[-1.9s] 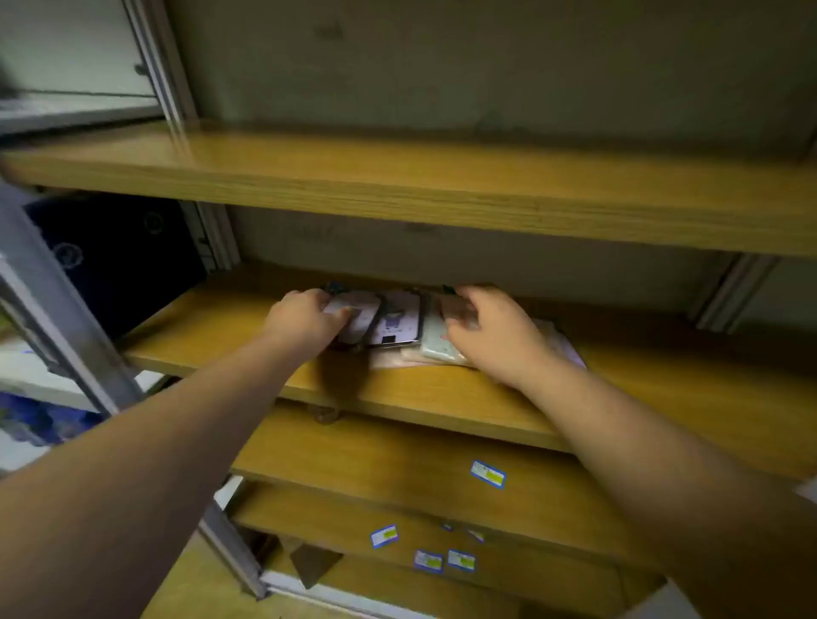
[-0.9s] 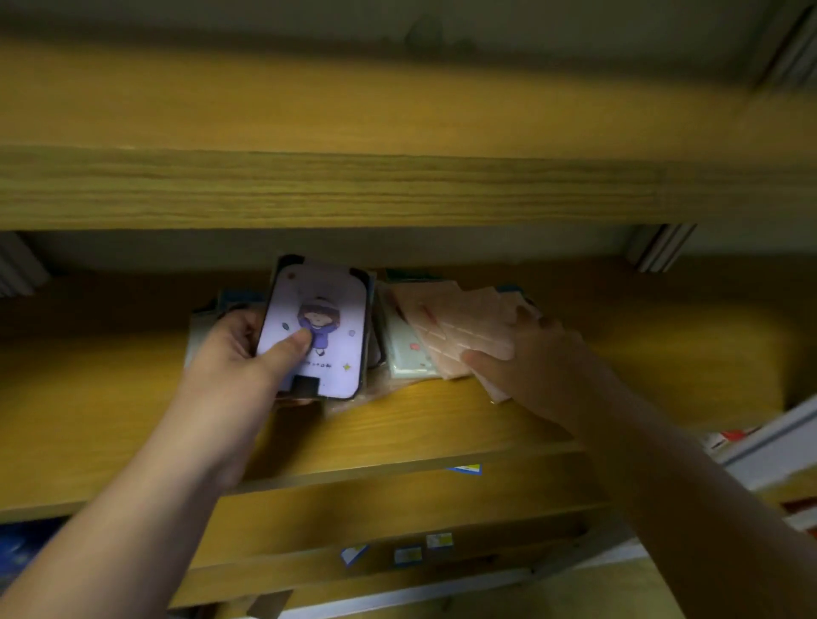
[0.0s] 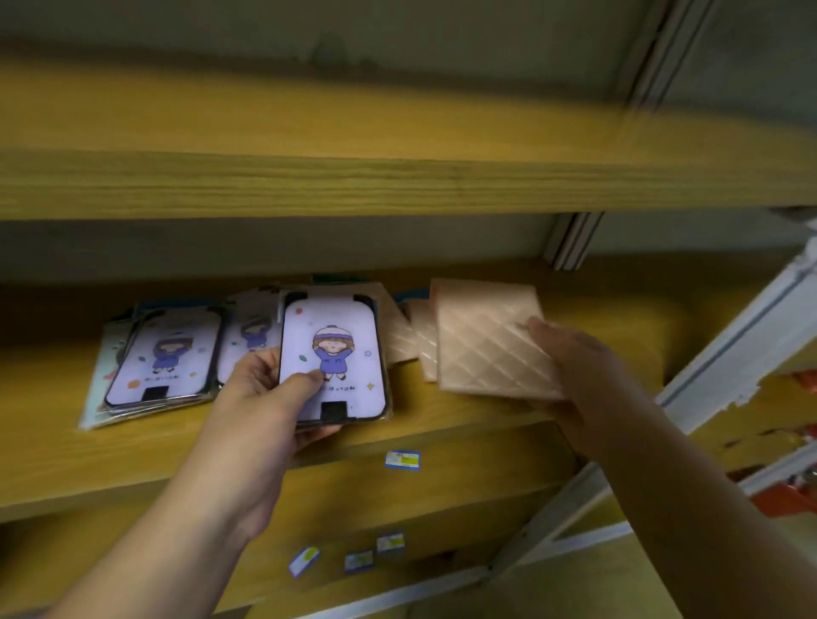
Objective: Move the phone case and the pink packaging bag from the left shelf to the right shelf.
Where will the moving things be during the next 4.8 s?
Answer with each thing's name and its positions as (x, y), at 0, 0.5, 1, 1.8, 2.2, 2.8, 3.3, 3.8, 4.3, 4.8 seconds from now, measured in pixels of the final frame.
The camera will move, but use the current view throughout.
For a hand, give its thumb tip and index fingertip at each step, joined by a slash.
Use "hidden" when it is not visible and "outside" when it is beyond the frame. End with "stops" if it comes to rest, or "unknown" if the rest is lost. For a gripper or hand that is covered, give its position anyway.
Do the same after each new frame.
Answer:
purple cartoon phone case: (332, 355) (625, 459) outside (802, 312) (785, 313) (813, 311) (812, 314) (812, 314) hidden hidden
pink quilted packaging bag: (493, 340) outside outside outside outside outside outside hidden hidden hidden
left hand: (318, 370)/(315, 351) (656, 505)/(644, 460) outside outside/(795, 291) (815, 317)/(790, 298) outside outside outside (752, 544)/(643, 487) (499, 456)/(430, 415)
right hand: (524, 320)/(511, 331) outside outside outside outside outside outside outside (759, 485)/(709, 423) (517, 399)/(488, 350)

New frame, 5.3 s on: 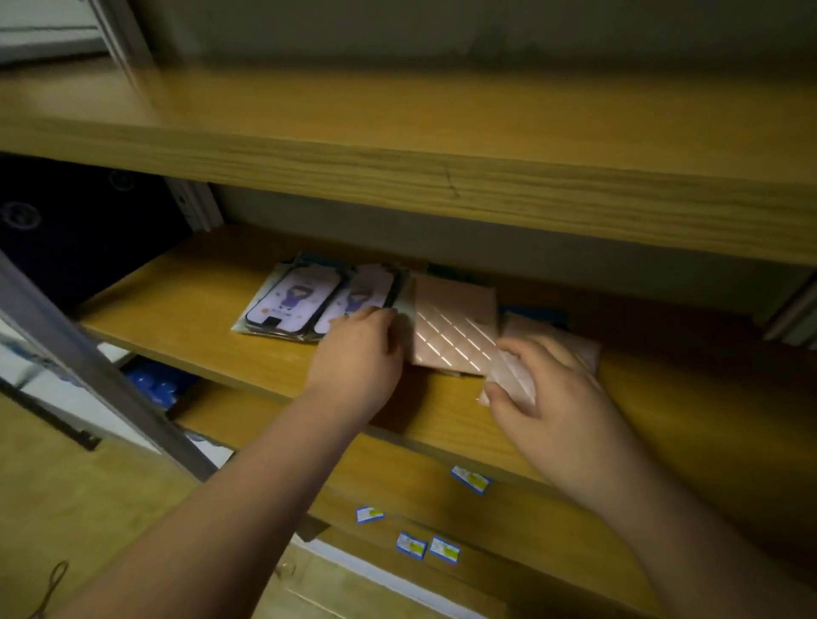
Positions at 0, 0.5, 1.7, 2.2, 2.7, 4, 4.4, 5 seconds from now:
Happy Day footprint card: (406, 306) (404, 316) (419, 312) (355, 279) (353, 297) outside hidden outside
left hand: (395, 335)/(396, 314) (406, 329)/(397, 308) (416, 314)/(409, 309) (326, 278)/(331, 265) (320, 295)/(329, 289) outside unknown
right hand: (486, 385)/(494, 340) (494, 380)/(512, 339) (490, 365)/(506, 333) (449, 335)/(524, 333) (435, 331)/(470, 342) unknown

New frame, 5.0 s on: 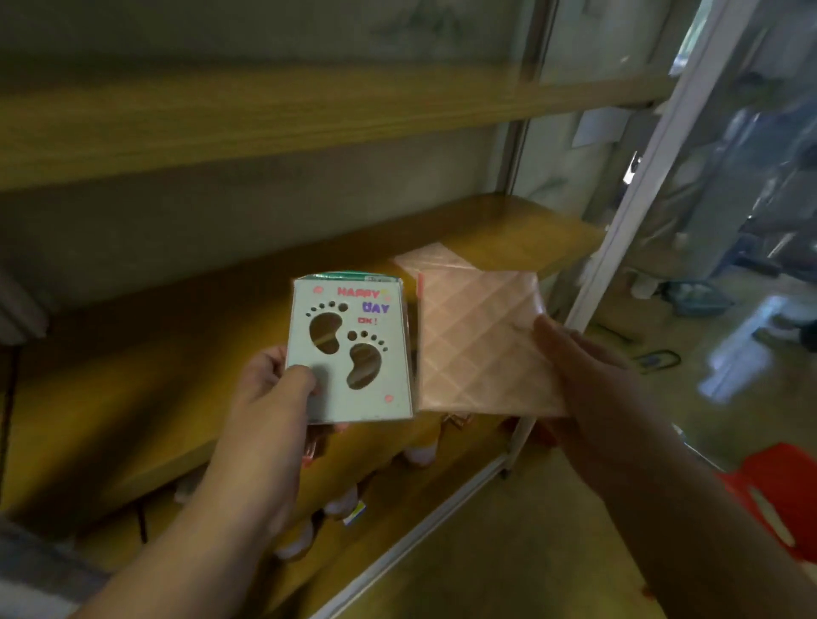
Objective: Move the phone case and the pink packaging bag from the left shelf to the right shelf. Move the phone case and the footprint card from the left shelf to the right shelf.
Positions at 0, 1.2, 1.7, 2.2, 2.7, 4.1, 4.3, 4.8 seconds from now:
Happy Day footprint card: (350, 348) (438, 271) (499, 241) stops
pink quilted packaging bag: (485, 341) (438, 267) stops
left hand: (313, 365)/(313, 345) (456, 272)/(436, 263) (511, 230)/(500, 224) (505, 240)/(482, 225) (398, 328)/(350, 301) unknown
right hand: (535, 323)/(514, 330) (510, 233)/(499, 230) (593, 233)/(581, 214) (551, 238)/(538, 218) (454, 285)/(439, 266) unknown

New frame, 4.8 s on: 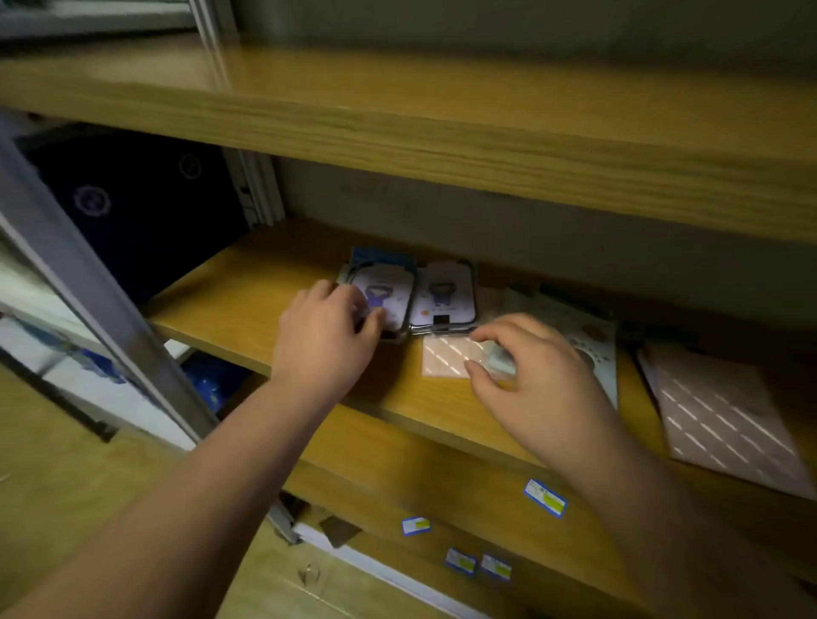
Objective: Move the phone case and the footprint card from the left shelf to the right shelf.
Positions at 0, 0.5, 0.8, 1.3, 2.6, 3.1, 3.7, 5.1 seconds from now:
purple cartoon phone case: (379, 296) (339, 285) (312, 284) (378, 313) outside hidden outside outside
BEAR footprint card: (577, 347) (577, 347) (577, 347) (563, 342) outside hidden hidden outside
left hand: (385, 309)/(365, 303) (342, 296)/(322, 291) (300, 289)/(284, 278) (360, 322)/(354, 312) outside unknown
right hand: (470, 362)/(469, 337) (447, 348)/(449, 325) (423, 327)/(430, 304) (536, 348)/(599, 353) outside unknown

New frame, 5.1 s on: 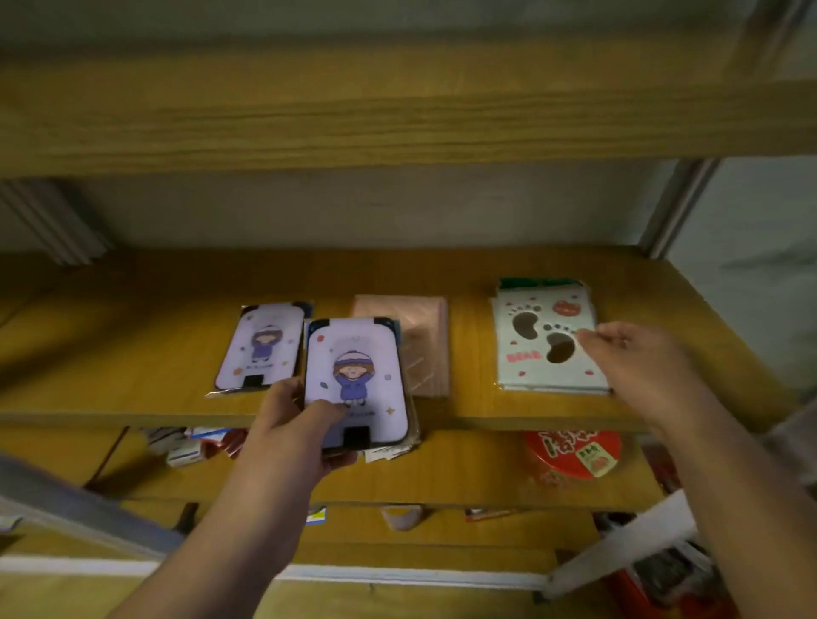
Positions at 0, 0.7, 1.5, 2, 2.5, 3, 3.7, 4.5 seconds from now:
purple cartoon phone case: (355, 382) (266, 329) (274, 339) stops
left hand: (340, 399)/(333, 372) (247, 337)/(248, 321) (163, 403)/(147, 355) outside outside outside outside outside
right hand: (579, 329)/(581, 331) (408, 353)/(411, 307) (260, 398)/(269, 351) outside outside outside outside outside

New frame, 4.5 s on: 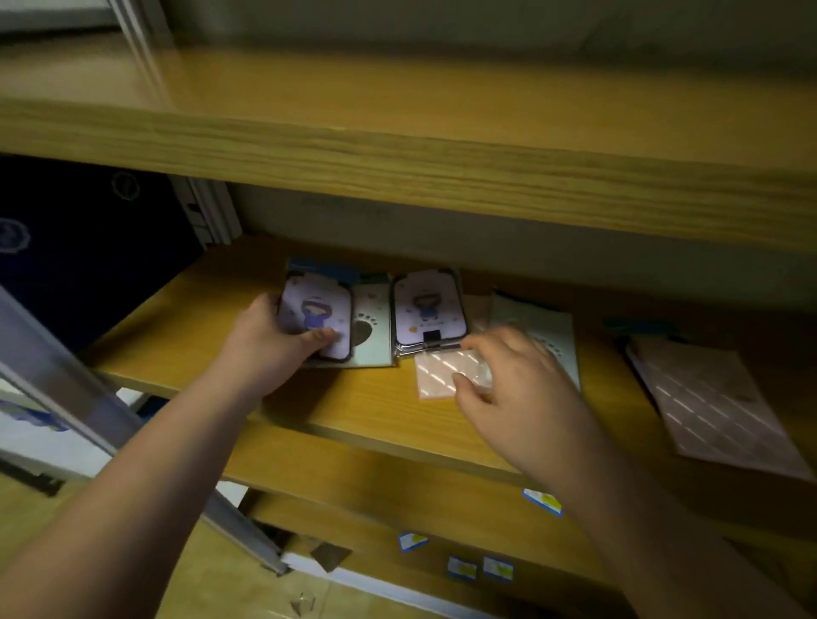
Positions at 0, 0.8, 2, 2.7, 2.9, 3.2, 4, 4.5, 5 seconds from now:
purple cartoon phone case: (317, 314) (422, 326) outside outside outside outside outside outside outside
footprint card with white bear: (536, 338) (523, 348) outside hidden outside outside outside outside outside
left hand: (333, 328)/(286, 294) (417, 339)/(407, 317) outside outside outside outside outside outside outside
right hand: (459, 374)/(461, 343) (495, 361)/(567, 321) outside unknown

